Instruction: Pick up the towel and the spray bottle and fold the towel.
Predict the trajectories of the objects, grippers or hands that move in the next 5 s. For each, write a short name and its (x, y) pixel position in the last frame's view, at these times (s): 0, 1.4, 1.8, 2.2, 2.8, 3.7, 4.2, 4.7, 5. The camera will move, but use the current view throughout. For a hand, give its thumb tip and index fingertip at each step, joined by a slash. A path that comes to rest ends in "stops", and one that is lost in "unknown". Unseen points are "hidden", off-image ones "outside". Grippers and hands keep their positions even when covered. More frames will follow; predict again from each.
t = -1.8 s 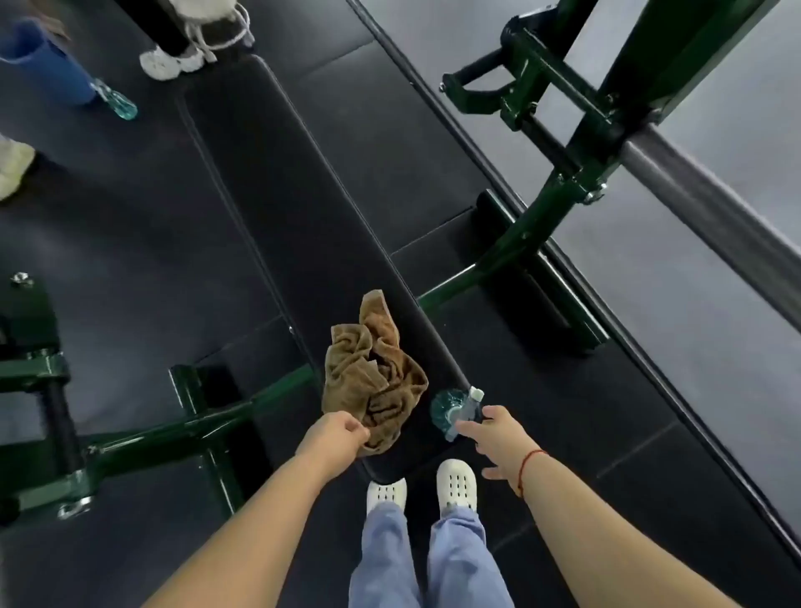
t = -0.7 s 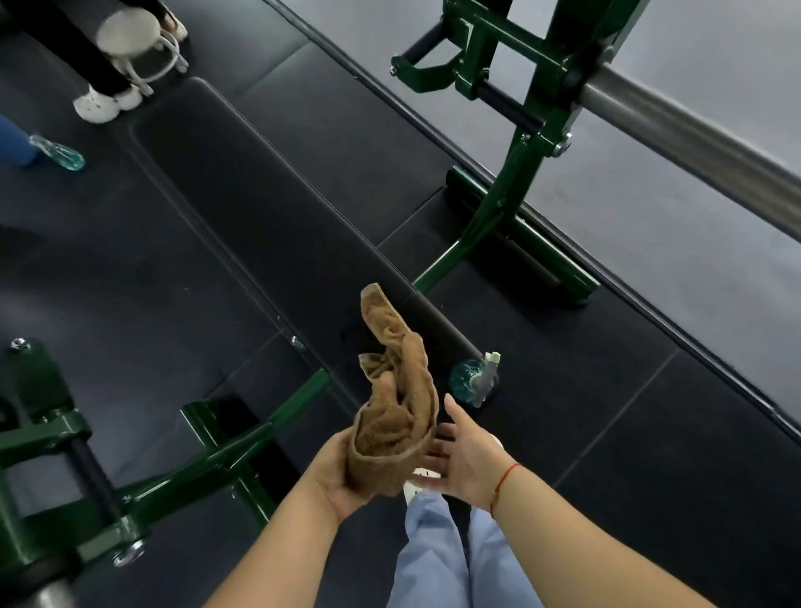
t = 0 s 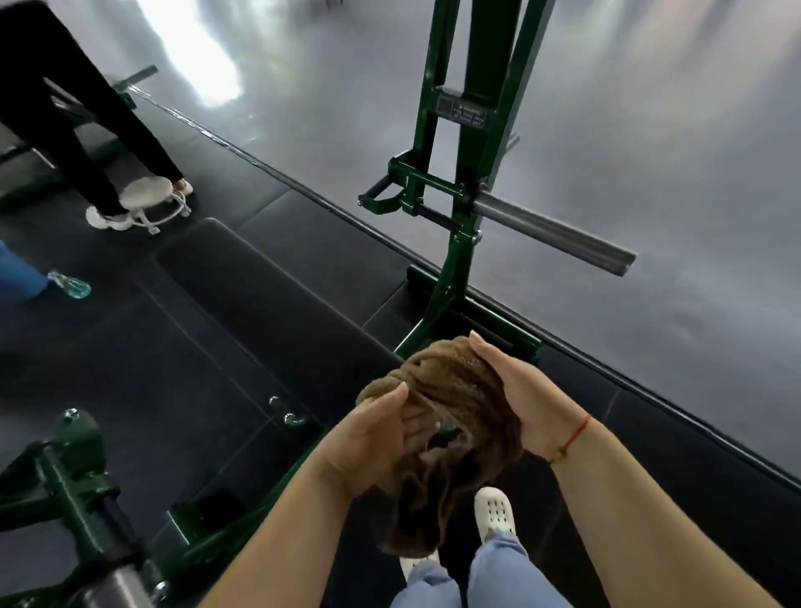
brown towel: (448, 426) outside outside outside outside outside outside outside outside
left hand: (413, 381)/(427, 387) (676, 360)/(638, 343) (728, 398)/(733, 385) (713, 421)/(721, 389) (688, 359)/(690, 363) (697, 377)/(688, 371) (780, 391)/(798, 399) outside outside
right hand: (464, 335)/(442, 364) outside outside outside outside outside outside outside outside

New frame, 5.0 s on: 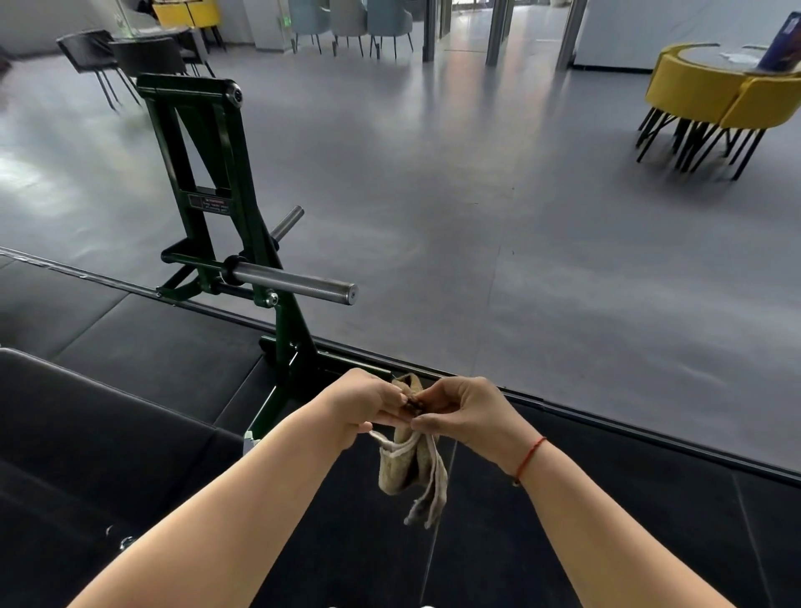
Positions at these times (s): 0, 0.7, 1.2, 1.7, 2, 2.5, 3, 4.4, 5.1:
brown towel: (413, 461) (448, 426) (451, 400) (439, 460) (458, 433) (415, 358) (459, 370) (428, 382) (434, 407)
left hand: (401, 404)/(414, 408) (395, 398)/(396, 383) (438, 343)/(449, 343) (408, 378)/(404, 363) (391, 419)/(392, 425) (329, 414)/(399, 432) (362, 398)/(375, 391) (350, 367)/(390, 389) (412, 410)/(407, 369)
right hand: (410, 424)/(411, 407) (477, 357)/(468, 358) (487, 351)/(487, 341) (416, 392)/(435, 410) (420, 356)/(421, 384) (455, 273)/(430, 293) (530, 284)/(507, 300) (434, 351)/(426, 344) (449, 362)/(455, 344)

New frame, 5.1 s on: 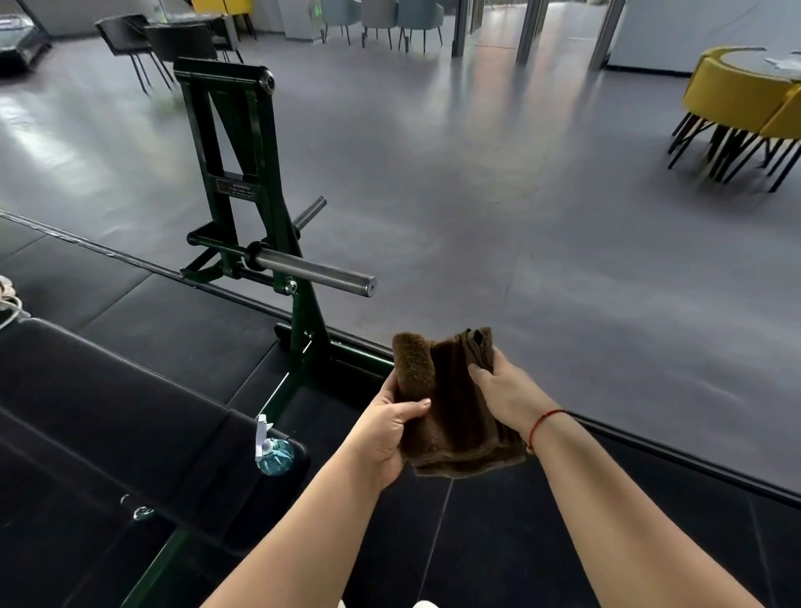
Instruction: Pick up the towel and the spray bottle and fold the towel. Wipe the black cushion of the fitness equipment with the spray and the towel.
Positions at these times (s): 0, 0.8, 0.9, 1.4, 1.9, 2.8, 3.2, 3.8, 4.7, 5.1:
brown towel: (451, 404) (270, 427) (254, 431) (182, 456) (197, 443) (365, 469) outside outside outside outside
teal spray bottle: (272, 451) (272, 451) (273, 453) (278, 461) (288, 461) (439, 495) outside outside hidden outside
left hand: (429, 406)/(425, 365) (277, 415)/(278, 404) (254, 416)/(256, 409) (185, 444)/(181, 440) (203, 429)/(197, 427) (368, 451)/(379, 462) outside outside outside outside
right hand: (469, 360)/(475, 342) (297, 345)/(274, 384) (279, 366)/(262, 392) (248, 437)/(281, 426) (271, 429)/(271, 426) (458, 458)/(446, 478) outside outside unknown

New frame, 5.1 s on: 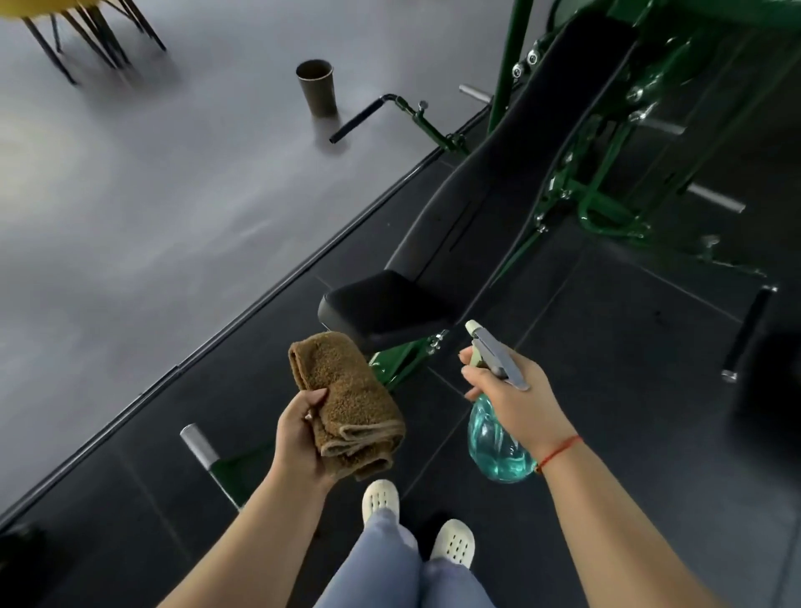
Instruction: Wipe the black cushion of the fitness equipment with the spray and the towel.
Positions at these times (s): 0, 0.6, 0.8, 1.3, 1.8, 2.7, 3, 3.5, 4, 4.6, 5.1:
brown towel: (349, 404) (325, 283) (310, 298) (325, 314) (342, 314) (347, 321) (348, 321) (347, 315) (353, 312) (445, 284) (458, 260)
teal spray bottle: (501, 420) (453, 290) (443, 285) (439, 267) (441, 230) (438, 283) (457, 297) (471, 297) (483, 291) (462, 257) (464, 253)
left hand: (329, 393)/(349, 384) (330, 258)/(328, 281) (314, 274)/(304, 298) (328, 297)/(318, 309) (344, 307)/(333, 317) (350, 319)/(336, 316) (357, 318)/(338, 327) (357, 326)/(333, 329) (362, 325)/(341, 327) (440, 284)/(432, 281) (451, 262)/(448, 258)
right hand: (468, 368)/(462, 362) (417, 262)/(412, 252) (410, 267)/(402, 253) (411, 266)/(406, 262) (409, 238)/(415, 236) (397, 294)/(409, 292) (414, 303)/(426, 305) (430, 288)/(440, 293) (441, 288)/(450, 293) (449, 264)/(442, 260) (462, 259)/(439, 251)

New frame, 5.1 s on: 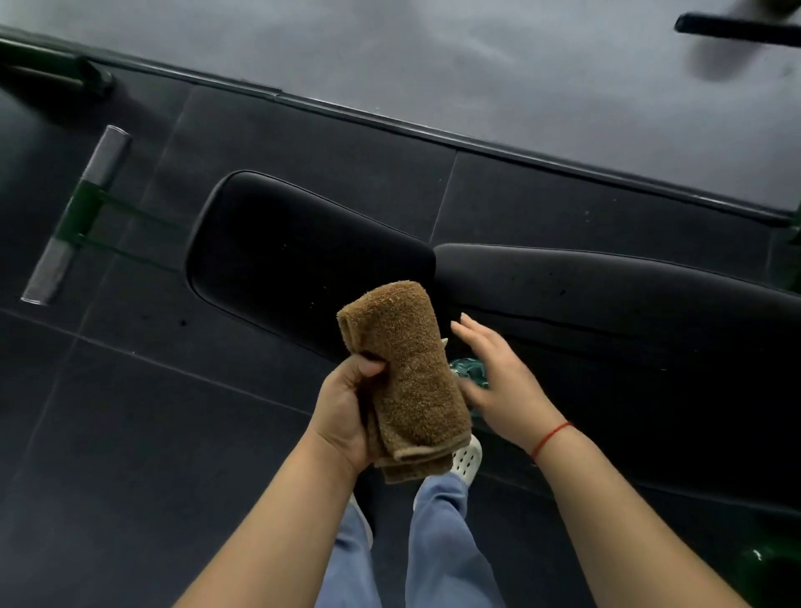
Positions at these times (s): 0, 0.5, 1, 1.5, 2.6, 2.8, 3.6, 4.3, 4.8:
brown towel: (404, 379) (451, 344) (501, 346) (508, 340) (408, 286) (384, 275) (183, 262) (176, 236) (194, 207)
teal spray bottle: (467, 374) (456, 370) (445, 367) (440, 368) (219, 346) (169, 337) (125, 334) (102, 321) (115, 347)
left hand: (383, 367)/(407, 353) (372, 306)/(447, 332) (414, 402)/(428, 339) (465, 383)/(438, 346) (236, 310)/(239, 323) (201, 299)/(197, 312) (147, 305)/(140, 312) (126, 290)/(123, 288) (135, 311)/(131, 299)
right hand: (452, 376)/(450, 322) (403, 335)/(450, 299) (507, 340)/(499, 327) (517, 334)/(510, 320) (386, 280)/(442, 270) (378, 258)/(417, 240) (191, 285)/(192, 242) (185, 261)/(184, 219) (206, 227)/(204, 187)

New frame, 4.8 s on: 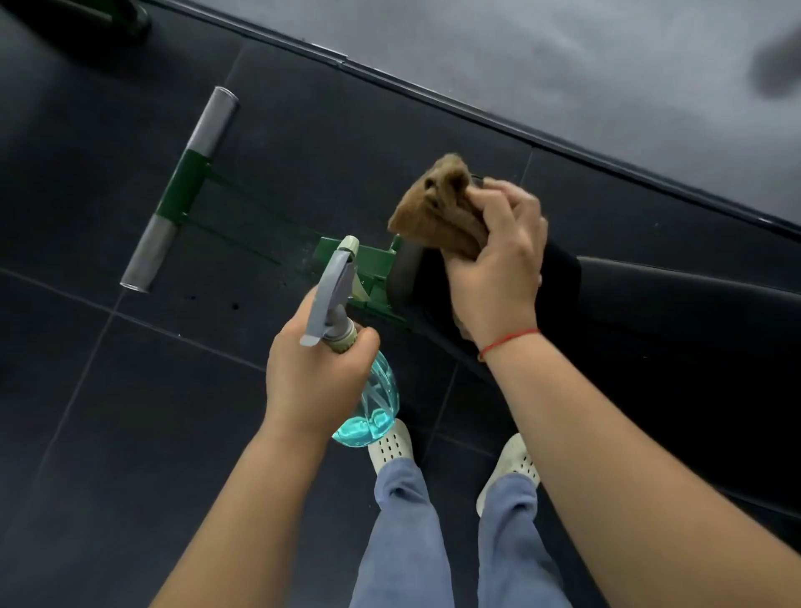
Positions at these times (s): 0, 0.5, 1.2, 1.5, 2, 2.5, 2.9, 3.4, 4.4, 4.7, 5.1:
brown towel: (441, 216) (380, 295) (388, 215) (368, 303) (415, 337) (415, 258) (446, 309) (489, 275) (467, 203) (554, 242) (489, 168)
teal spray bottle: (358, 374) (336, 372) (315, 374) (321, 368) (330, 374) (354, 388) (369, 387) (389, 375) (478, 347) (477, 333) (493, 336)
left hand: (362, 329)/(359, 316) (337, 333)/(324, 314) (317, 334)/(313, 334) (324, 330)/(310, 339) (337, 336)/(326, 341) (363, 352)/(339, 363) (375, 355)/(365, 359) (398, 344)/(410, 321) (468, 319)/(489, 309) (471, 304)/(466, 279) (485, 301)/(496, 277)
right hand: (450, 240)/(461, 195) (398, 314)/(381, 277) (401, 239)/(392, 211) (379, 308)/(358, 279) (422, 368)/(388, 354) (443, 281)/(422, 231) (456, 345)/(465, 295) (485, 271)/(526, 226) (488, 234)/(492, 183) (564, 250)/(572, 213) (481, 158)/(487, 91)

